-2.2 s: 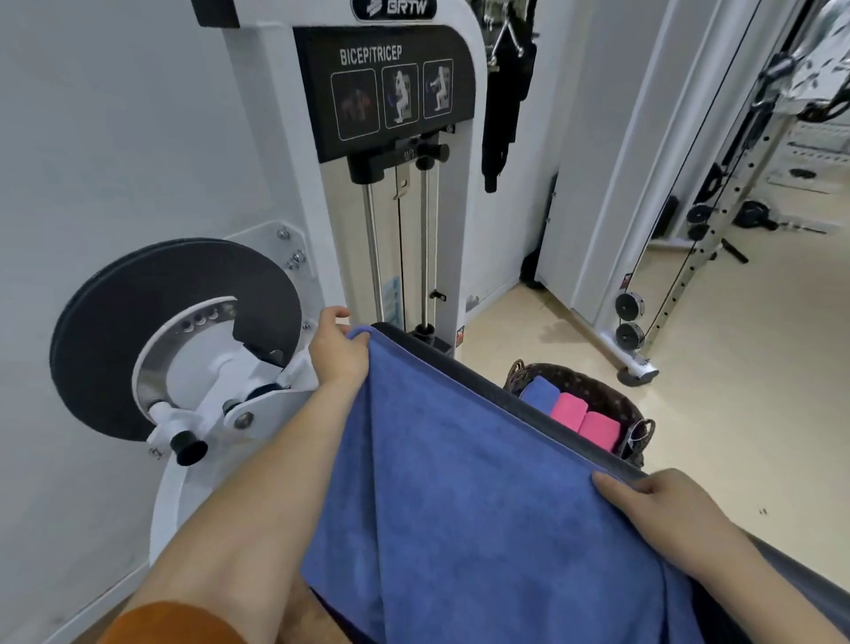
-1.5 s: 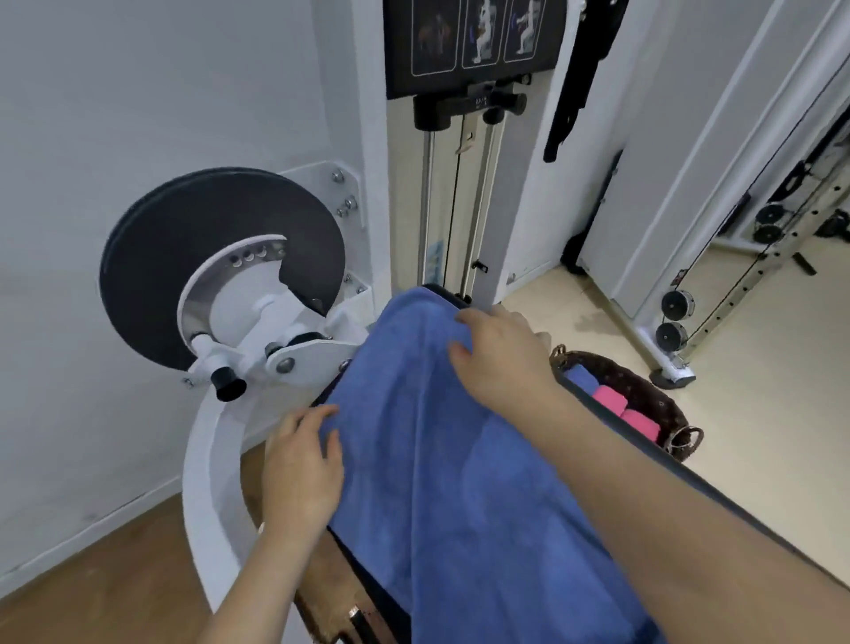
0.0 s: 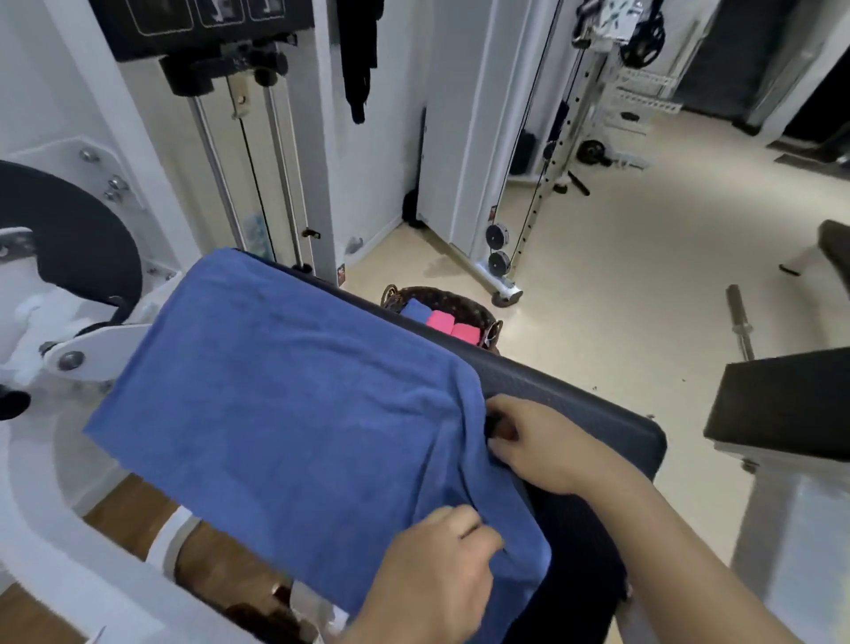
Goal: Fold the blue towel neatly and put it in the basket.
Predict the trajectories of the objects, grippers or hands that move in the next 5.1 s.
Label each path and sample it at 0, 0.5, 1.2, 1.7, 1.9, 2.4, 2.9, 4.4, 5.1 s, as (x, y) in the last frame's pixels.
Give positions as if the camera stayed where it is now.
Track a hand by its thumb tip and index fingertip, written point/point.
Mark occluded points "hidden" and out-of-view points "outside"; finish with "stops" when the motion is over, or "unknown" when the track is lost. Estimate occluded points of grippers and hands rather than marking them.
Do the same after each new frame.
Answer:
blue towel: (332, 432) (333, 438) (386, 452) (394, 455) (394, 453) (409, 449) (418, 456) (252, 399) (262, 379)
left hand: (475, 570)/(495, 561) (517, 581)/(511, 544) (565, 530)/(563, 541) (595, 549)/(577, 507) (572, 565)/(572, 502) outside/(556, 572) outside (57, 441)/(77, 436) (89, 414)/(95, 412)
right hand: (488, 440)/(472, 421) (488, 448)/(500, 454) (548, 450)/(535, 476) (586, 414)/(564, 384) (588, 398)/(577, 360) (631, 407)/(612, 385) (619, 563)/(561, 483) (230, 228)/(234, 236) (207, 247)/(206, 247)

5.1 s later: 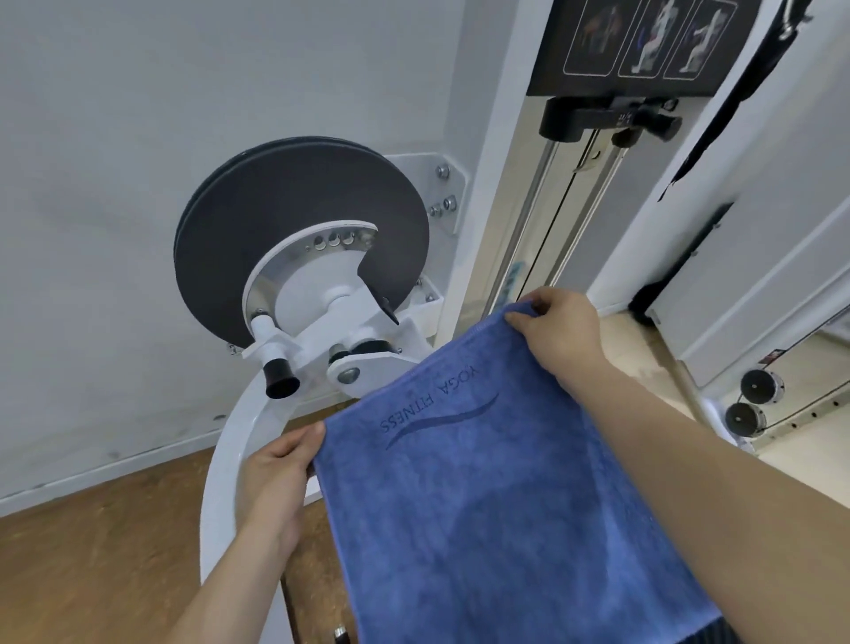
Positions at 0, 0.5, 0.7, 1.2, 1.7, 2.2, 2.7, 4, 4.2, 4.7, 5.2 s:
blue towel: (498, 498) (491, 577) outside outside outside outside outside outside outside outside outside
left hand: (324, 425)/(328, 424) (246, 402)/(243, 388) (215, 363)/(216, 370) (580, 372)/(588, 362) (614, 394)/(630, 394) (634, 389)/(640, 382) (548, 472)/(567, 472) (371, 613)/(421, 589) (371, 594)/(401, 582) (385, 533)/(418, 535) (572, 428)/(570, 425)
right hand: (512, 310)/(512, 310) (674, 401)/(670, 366) outside outside outside outside outside outside outside outside outside

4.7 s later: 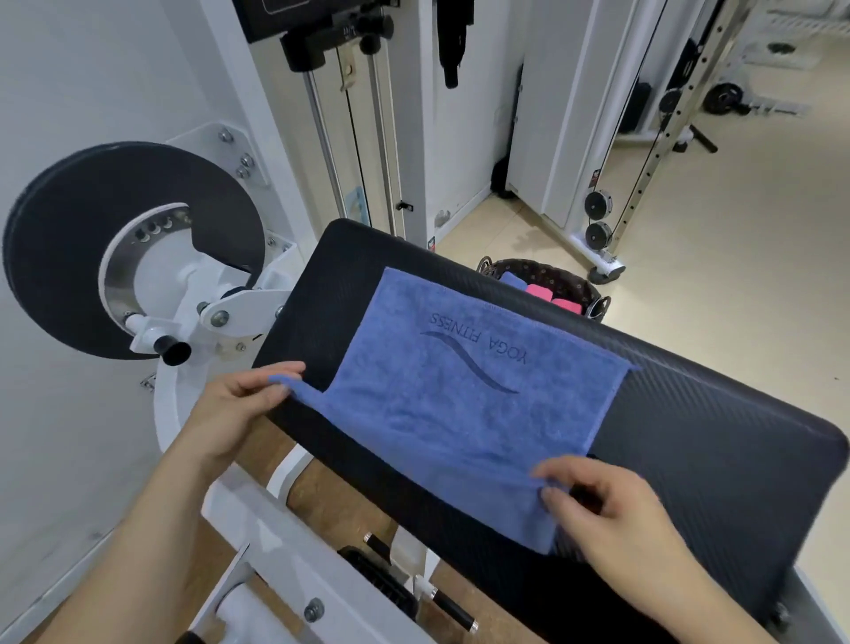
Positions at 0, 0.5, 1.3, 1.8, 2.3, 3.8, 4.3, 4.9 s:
blue towel: (458, 405) (477, 372) (484, 370) (477, 371) (477, 356) (542, 419) (586, 455) (591, 433)
left hand: (287, 389)/(302, 375) (380, 271)/(383, 272) (408, 276)/(402, 263) (413, 348)/(397, 306) (467, 434)/(475, 372) (526, 431)/(534, 352) (527, 513)/(499, 485) (487, 531)/(472, 523)
right hand: (544, 494)/(530, 492) (619, 363)/(602, 345) (598, 343)/(582, 333) (549, 412)/(550, 347) (493, 460)/(488, 390) (560, 392)/(557, 406) (600, 310)/(629, 323) (523, 552)/(534, 469)

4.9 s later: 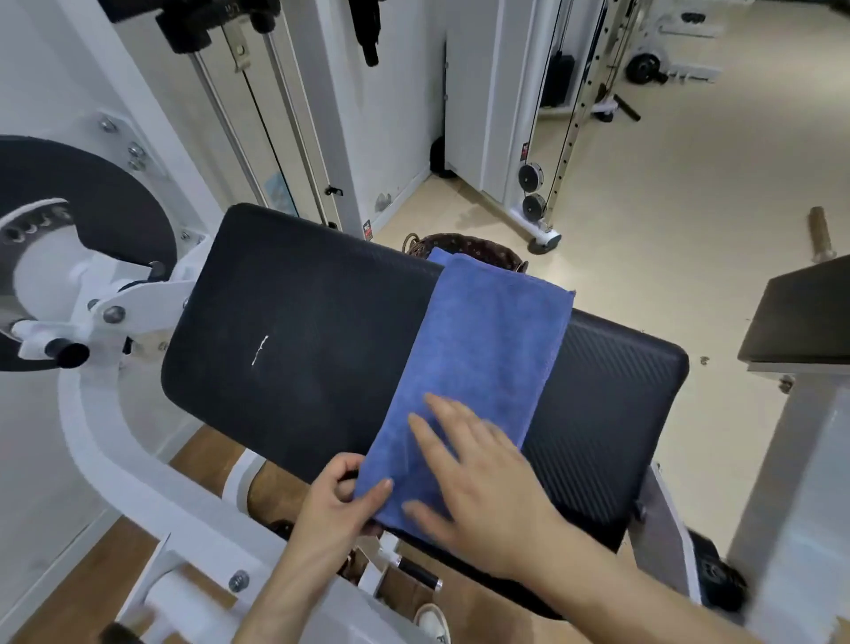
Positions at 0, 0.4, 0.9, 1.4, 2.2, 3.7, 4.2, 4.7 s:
blue towel: (478, 378) (468, 387) (461, 409) (458, 384) (466, 380) (512, 341) (508, 408) (497, 442)
left hand: (391, 480)/(379, 475) (386, 473)/(366, 410) (388, 554)/(414, 512) (433, 330)/(441, 332) (437, 306)/(417, 343) (474, 311)/(503, 290) (463, 446)/(474, 445) (453, 478)/(458, 483)
right hand: (416, 490)/(427, 417) (439, 525)/(429, 473) (452, 569)/(440, 556) (505, 340)/(496, 318) (512, 328)/(518, 336) (567, 291)/(547, 280) (527, 437)/(518, 423) (489, 458)/(490, 391)

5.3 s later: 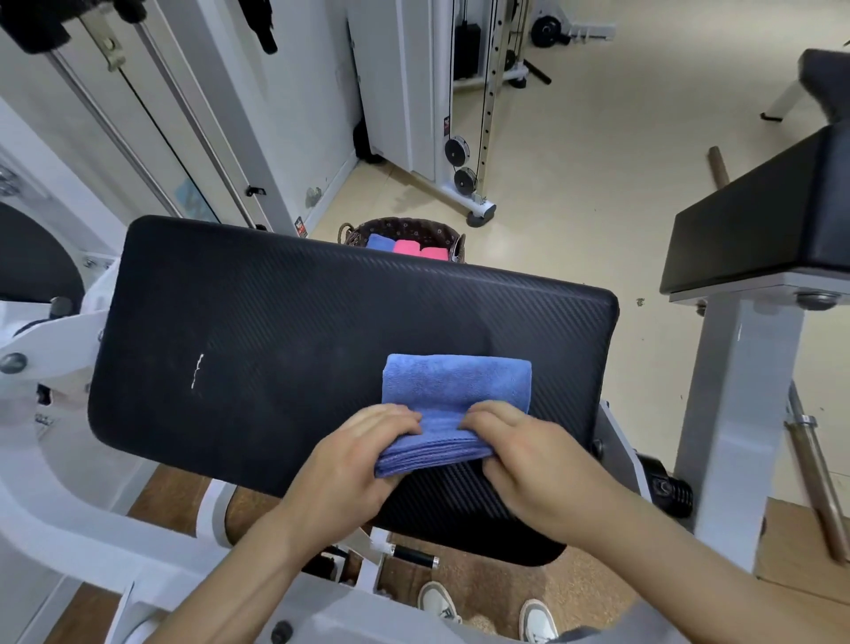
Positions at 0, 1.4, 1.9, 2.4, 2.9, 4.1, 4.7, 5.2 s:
blue towel: (454, 414) (444, 404) (453, 376) (483, 408) (622, 420) outside (810, 154) (569, 131)
left hand: (398, 467)/(420, 431) (387, 361)/(393, 361) (471, 378)/(443, 336) (495, 468)/(431, 285) (631, 375)/(631, 381) outside outside (561, 112)/(560, 111)
right hand: (487, 451)/(463, 435) (472, 370)/(491, 364) (494, 320)/(478, 321) (525, 432)/(514, 394) (767, 380)/(679, 375) outside (848, 101)/outside (599, 97)/(603, 78)

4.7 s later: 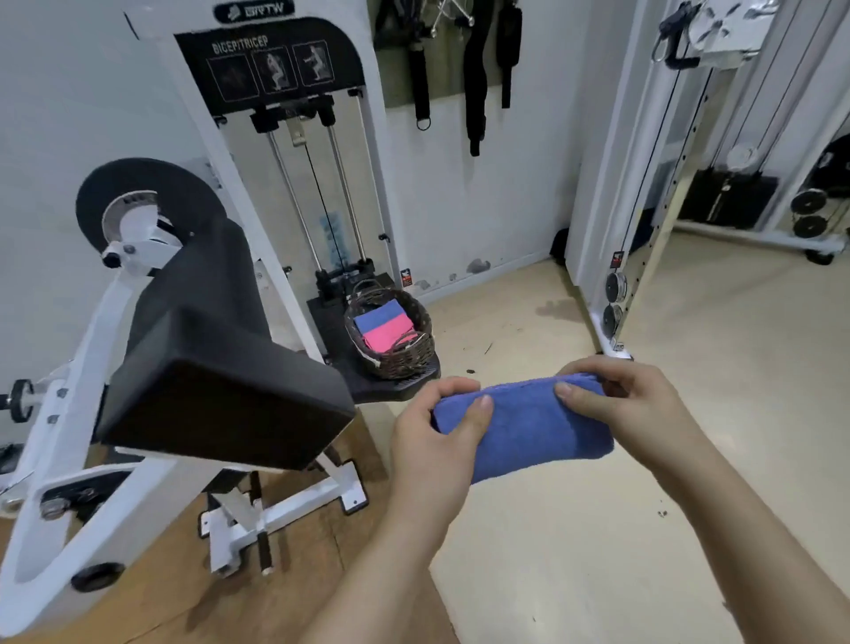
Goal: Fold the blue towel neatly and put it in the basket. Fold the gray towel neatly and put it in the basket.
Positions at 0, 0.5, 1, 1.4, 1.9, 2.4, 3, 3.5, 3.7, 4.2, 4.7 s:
blue towel: (525, 425) (480, 288) (398, 303) (384, 323) (386, 328) (387, 330) (381, 309) (383, 315) (383, 315) (383, 315) hidden
left hand: (486, 398)/(482, 388) (463, 266)/(462, 265) (378, 294)/(378, 284) (363, 313)/(361, 312) (370, 318)/(368, 315) (385, 322)/(373, 321) (367, 303)/(368, 299) (384, 315)/(386, 309) (398, 329)/(400, 317) (204, 456)/(211, 413) outside
right hand: (556, 386)/(555, 388) (496, 269)/(493, 253) (412, 276)/(408, 273) (393, 298)/(391, 297) (400, 319)/(397, 319) (402, 310)/(401, 319) (386, 282)/(377, 287) (404, 296)/(390, 297) (392, 303)/(373, 299) (215, 362)/(154, 349) outside

